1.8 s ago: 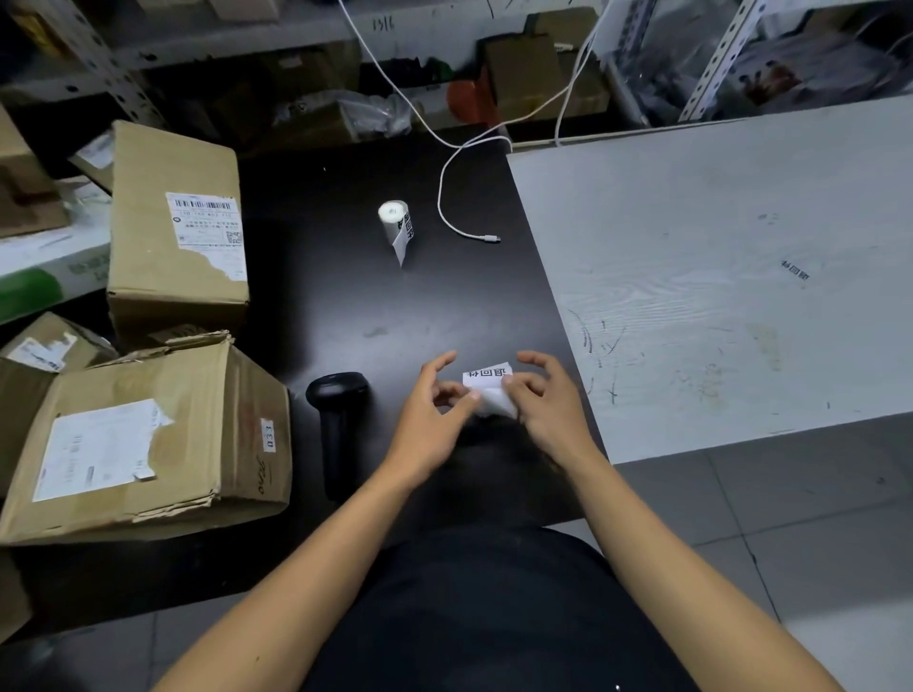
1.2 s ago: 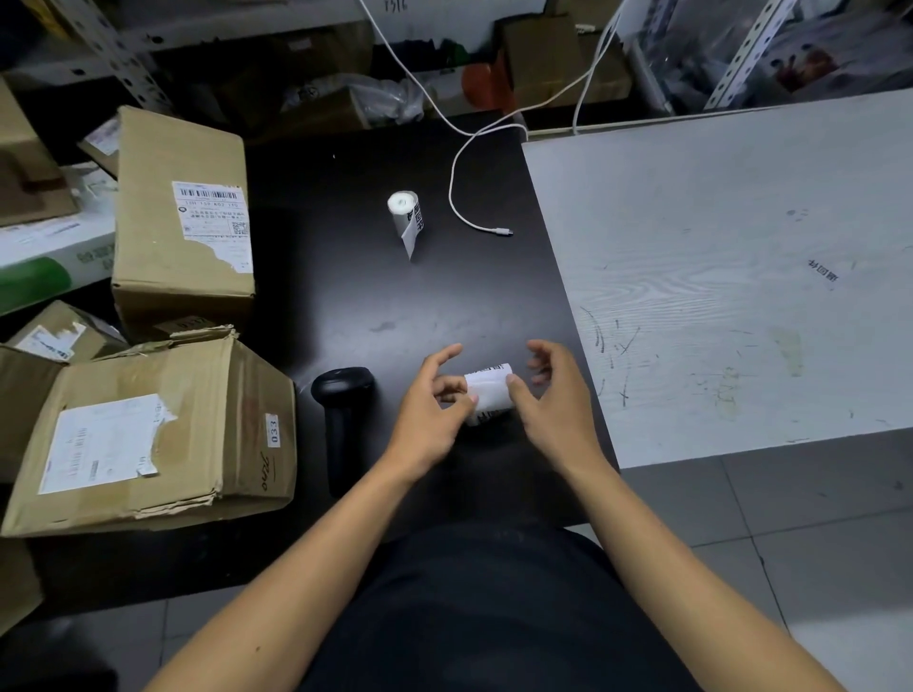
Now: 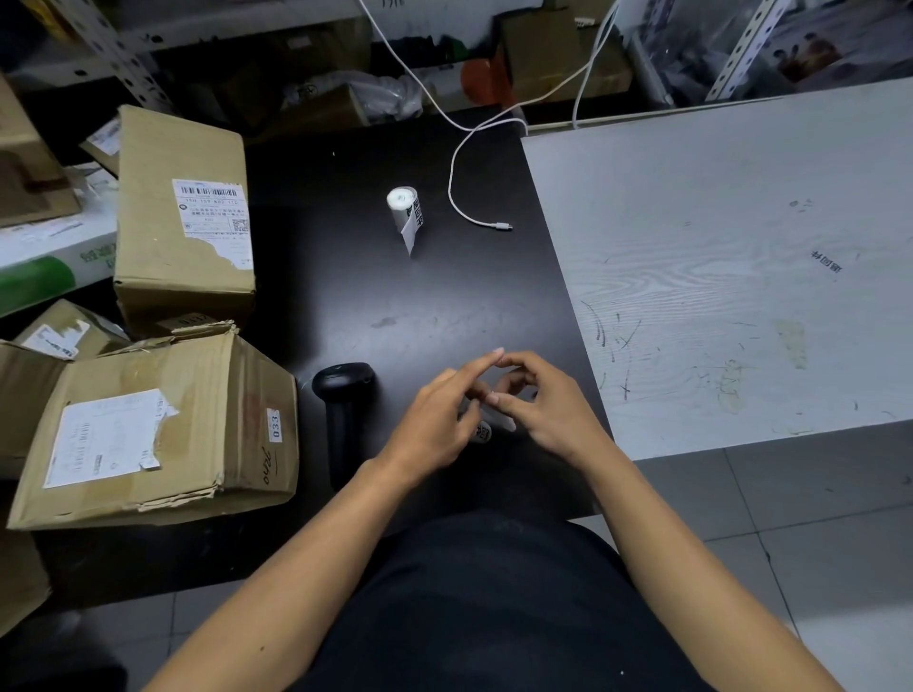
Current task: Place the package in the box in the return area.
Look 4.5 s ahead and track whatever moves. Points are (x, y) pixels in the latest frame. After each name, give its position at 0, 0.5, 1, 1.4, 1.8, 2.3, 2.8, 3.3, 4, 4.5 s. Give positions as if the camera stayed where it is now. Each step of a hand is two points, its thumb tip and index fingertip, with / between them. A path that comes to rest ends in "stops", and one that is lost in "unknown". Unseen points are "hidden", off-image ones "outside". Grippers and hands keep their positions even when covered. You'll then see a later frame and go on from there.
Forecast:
white return label roll: (488, 421) (484, 415) (486, 407) (485, 415) (479, 409) (481, 368) (491, 373) stops
white return sticker: hidden hidden hidden hidden (494, 389) (555, 359) (492, 373) (282, 399) (171, 436) (162, 425)
left hand: (472, 402)/(499, 345) (470, 403)/(492, 343) (479, 387)/(472, 337) (479, 394)/(467, 331) (471, 389)/(462, 332) (458, 389)/(435, 329) (469, 358)/(450, 297) (260, 401)/(198, 326) (142, 427)/(110, 359) (127, 425)/(91, 372)
right hand: (487, 397)/(492, 364) (501, 388)/(501, 368) (484, 392)/(486, 363) (480, 392)/(481, 357) (510, 376)/(509, 345) (564, 339)/(577, 317) (501, 350)/(514, 327) (293, 392)/(292, 351) (162, 414)/(169, 387) (153, 408)/(152, 370)

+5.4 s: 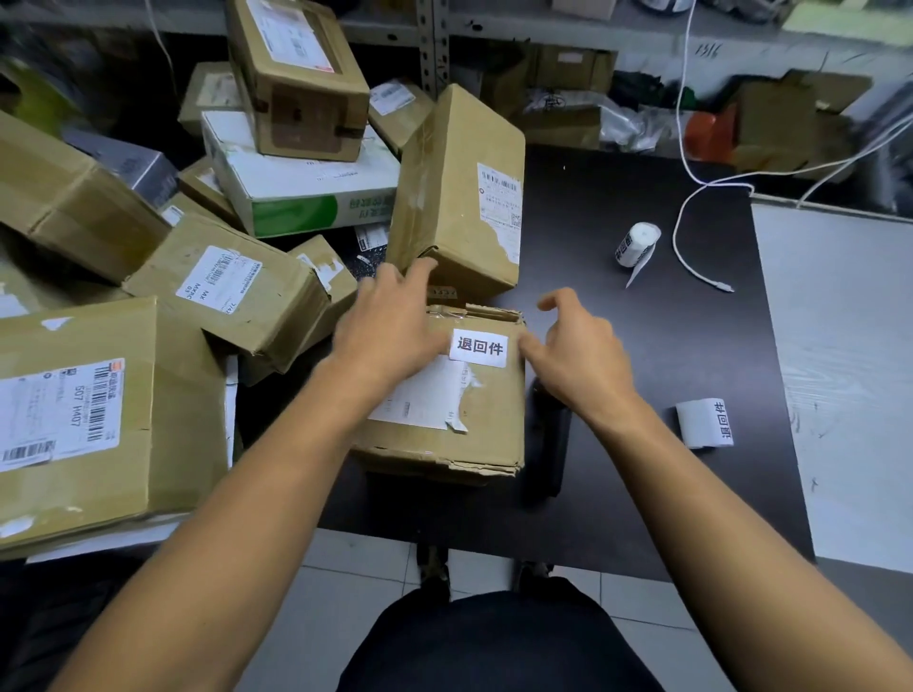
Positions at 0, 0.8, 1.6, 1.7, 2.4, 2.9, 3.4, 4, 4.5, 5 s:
white return sticker: (478, 347) (473, 364) outside outside outside outside outside outside outside outside
worn brown cardboard box: (442, 388) (432, 406) outside outside outside outside outside outside outside outside
left hand: (448, 327)/(429, 254) (404, 437)/(390, 359) outside outside outside outside outside outside outside outside
right hand: (525, 330)/(540, 306) (461, 446)/(475, 363) outside outside outside outside outside outside outside outside

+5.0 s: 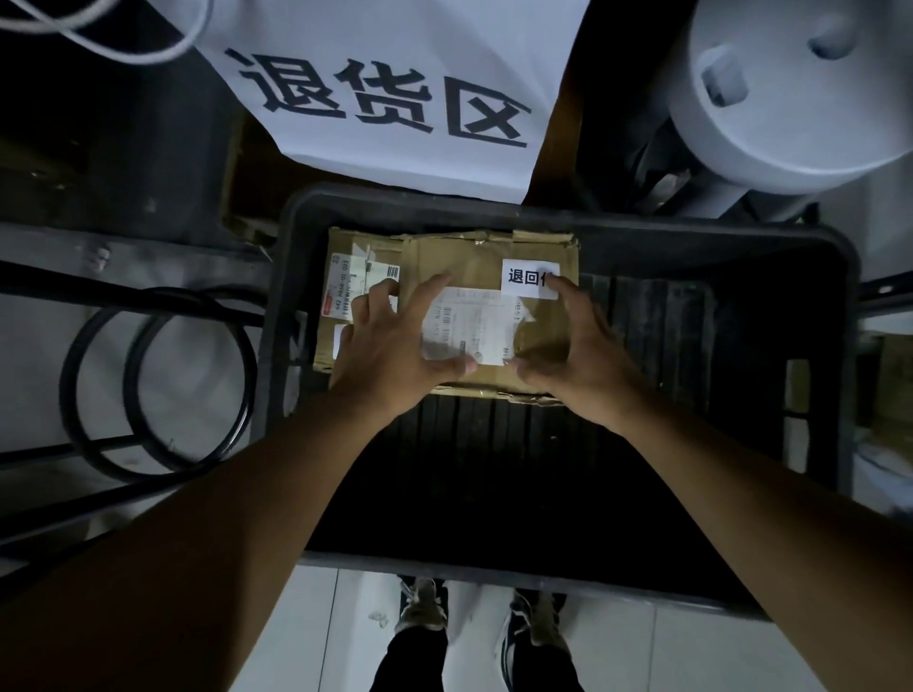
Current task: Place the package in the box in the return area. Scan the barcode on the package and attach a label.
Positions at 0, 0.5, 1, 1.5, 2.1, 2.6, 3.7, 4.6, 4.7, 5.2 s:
left hand: (475, 362)/(443, 268) (483, 360)/(447, 275) outside/(658, 480) unknown
right hand: (512, 367)/(544, 275) (512, 366)/(552, 272) outside unknown

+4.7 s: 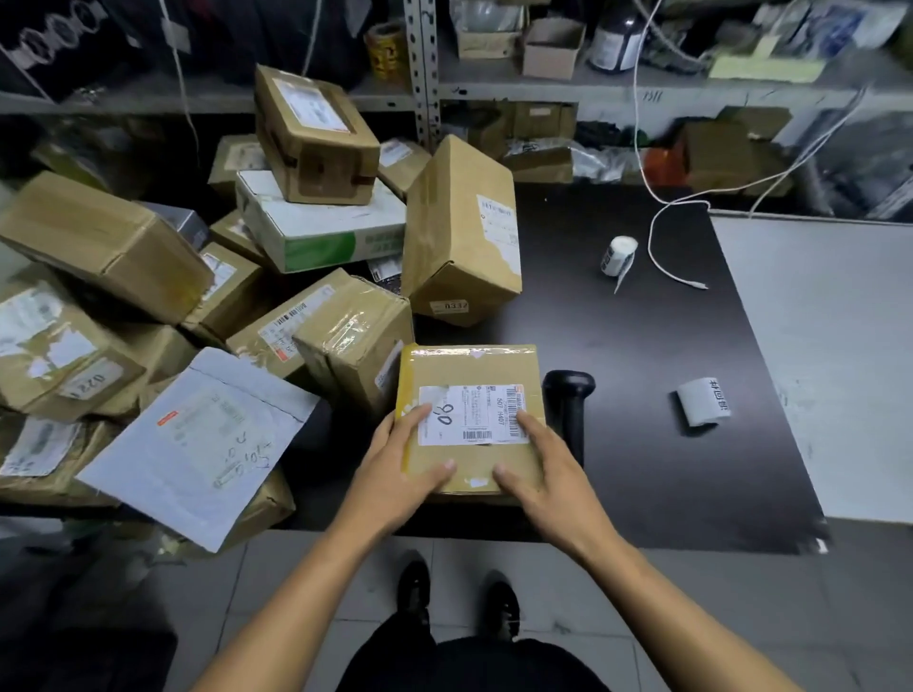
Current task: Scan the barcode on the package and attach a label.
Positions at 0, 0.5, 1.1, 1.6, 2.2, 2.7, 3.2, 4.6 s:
black handheld barcode scanner: (569, 407) (571, 410) (601, 387) (605, 385) (600, 355) (613, 426) (596, 437) (597, 410)
left hand: (451, 462)/(432, 402) (458, 460)/(433, 392) (459, 461)/(432, 389) (457, 461)/(432, 390) (457, 462)/(431, 391) (457, 461)/(431, 390) (458, 460)/(431, 391) (701, 399)/(700, 357)
right hand: (497, 465)/(516, 409) (549, 407)/(573, 404) (613, 425)/(610, 406) (642, 414)/(639, 403) (637, 383)/(635, 371) (600, 444)/(610, 425) (576, 446)/(604, 427) (737, 412)/(750, 381)

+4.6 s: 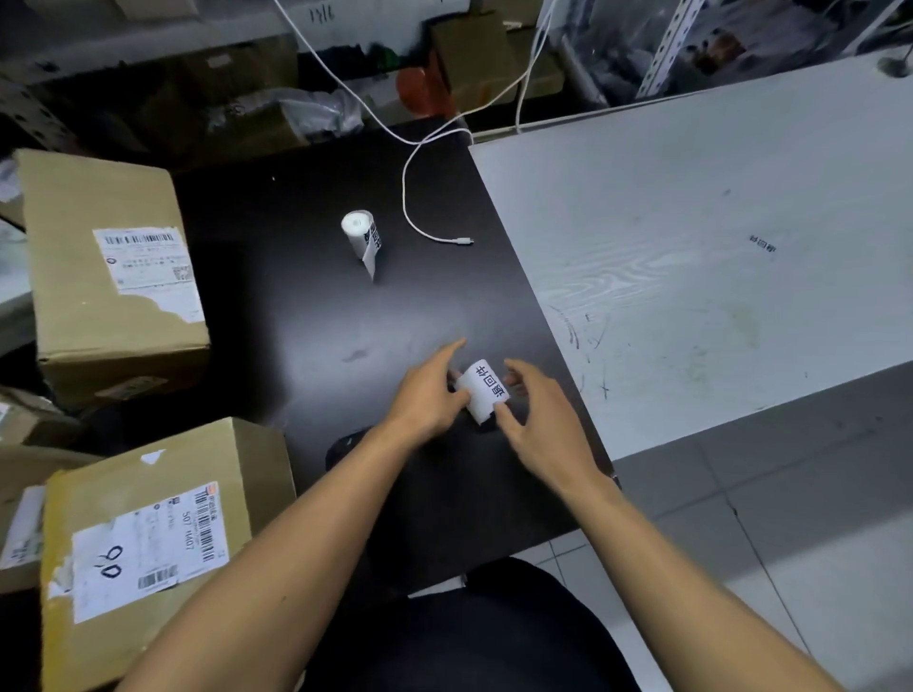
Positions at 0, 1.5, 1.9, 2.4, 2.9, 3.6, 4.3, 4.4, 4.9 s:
white return label roll: (482, 390) (478, 425) (470, 421) (483, 361) stops
white return sticker: hidden hidden (498, 404) (549, 378) (419, 406) (165, 525) (171, 454) (173, 454) (161, 469)
left hand: (467, 392)/(462, 340) (482, 404)/(482, 335) (471, 407)/(475, 339) (471, 376)/(449, 317) (401, 406)/(382, 345) (154, 521)/(109, 467) (166, 454)/(130, 394) (169, 456)/(132, 394) (107, 509)/(87, 451)
right hand: (497, 403)/(507, 359) (479, 404)/(470, 370) (509, 380)/(503, 355) (554, 342)/(554, 334) (469, 377)/(470, 354) (186, 505)/(182, 474) (187, 446)/(187, 405) (187, 451)/(187, 403) (229, 451)/(240, 409)

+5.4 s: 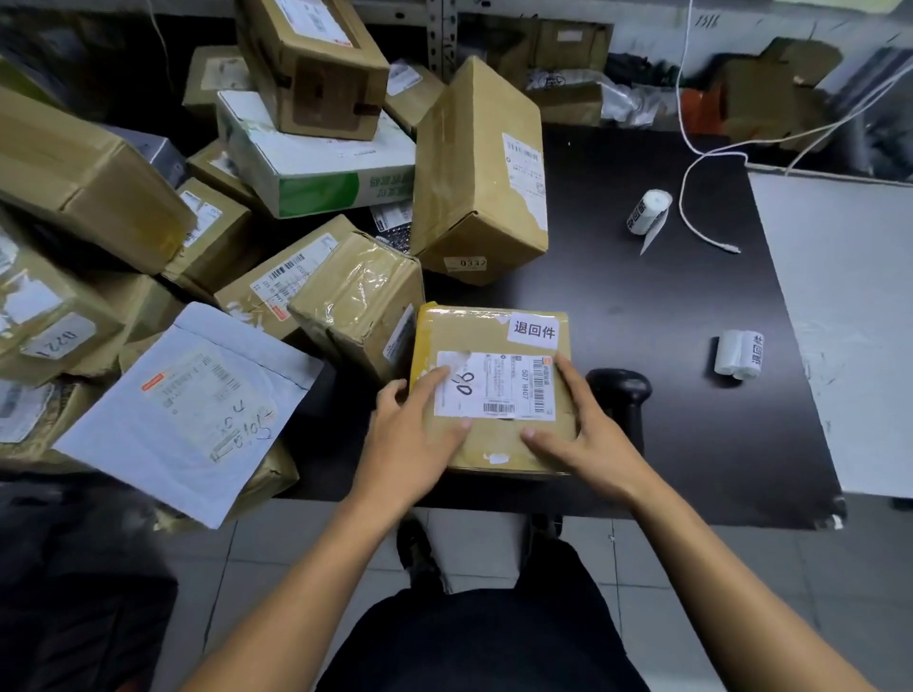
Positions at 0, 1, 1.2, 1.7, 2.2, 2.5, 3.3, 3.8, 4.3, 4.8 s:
yellow-taped box marked 90: (494, 388) outside outside outside outside outside outside outside outside outside
white return sticker: (532, 330) (344, 691) outside outside outside outside outside outside outside outside
left hand: (464, 415)/(446, 362) outside outside outside outside outside outside outside outside outside
right hand: (522, 432)/(553, 353) outside/(387, 664) outside outside outside outside outside outside outside outside

